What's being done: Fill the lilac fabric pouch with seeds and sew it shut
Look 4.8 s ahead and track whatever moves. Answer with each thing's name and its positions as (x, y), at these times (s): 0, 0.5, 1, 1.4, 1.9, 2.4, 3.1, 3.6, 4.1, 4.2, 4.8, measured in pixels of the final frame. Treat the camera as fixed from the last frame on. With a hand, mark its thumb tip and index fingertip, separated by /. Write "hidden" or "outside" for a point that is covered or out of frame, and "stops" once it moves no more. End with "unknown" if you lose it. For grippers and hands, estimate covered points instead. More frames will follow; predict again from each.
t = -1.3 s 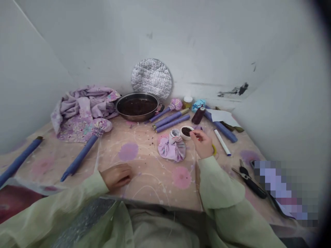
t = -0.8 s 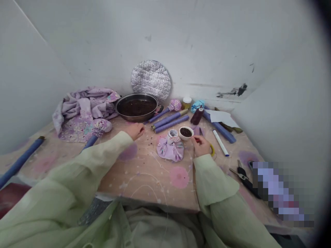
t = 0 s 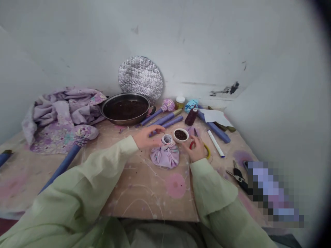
small white cup of dark seeds: (180, 136) (181, 137) (181, 136) (185, 125) (184, 130) (180, 131) (179, 132) stops
left hand: (162, 144)/(164, 131) (170, 149)/(169, 144) (168, 145)/(167, 139) (169, 144)/(167, 143) (170, 144)/(169, 140) (170, 143)/(171, 143) (171, 144)/(173, 134) (170, 144)/(176, 130) (172, 142)/(175, 131) (172, 142)/(175, 132) (170, 143)/(173, 133)
right hand: (183, 143)/(189, 136) (176, 144)/(189, 130) (175, 141)/(182, 133) (177, 133)/(186, 120) (178, 140)/(184, 122) (177, 142)/(178, 124) (174, 143)/(177, 123) stops

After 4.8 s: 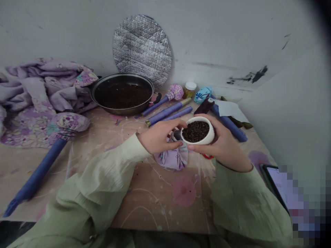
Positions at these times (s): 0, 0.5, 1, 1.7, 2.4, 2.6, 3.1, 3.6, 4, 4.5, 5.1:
left hand: (183, 144)/(188, 131) (181, 144)/(187, 131) (178, 144)/(187, 136) (178, 145)/(183, 136) (176, 152)/(185, 142) (175, 152)/(184, 141) (175, 152)/(184, 144) (181, 148)/(182, 133) (186, 141)/(184, 130) stops

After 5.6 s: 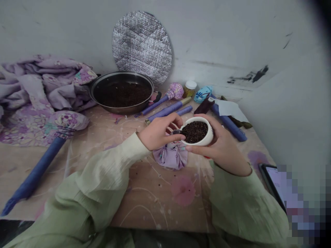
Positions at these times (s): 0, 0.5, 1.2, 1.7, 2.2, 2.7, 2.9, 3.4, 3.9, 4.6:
left hand: (185, 138)/(181, 128) (184, 137)/(180, 130) (194, 142)/(181, 130) stops

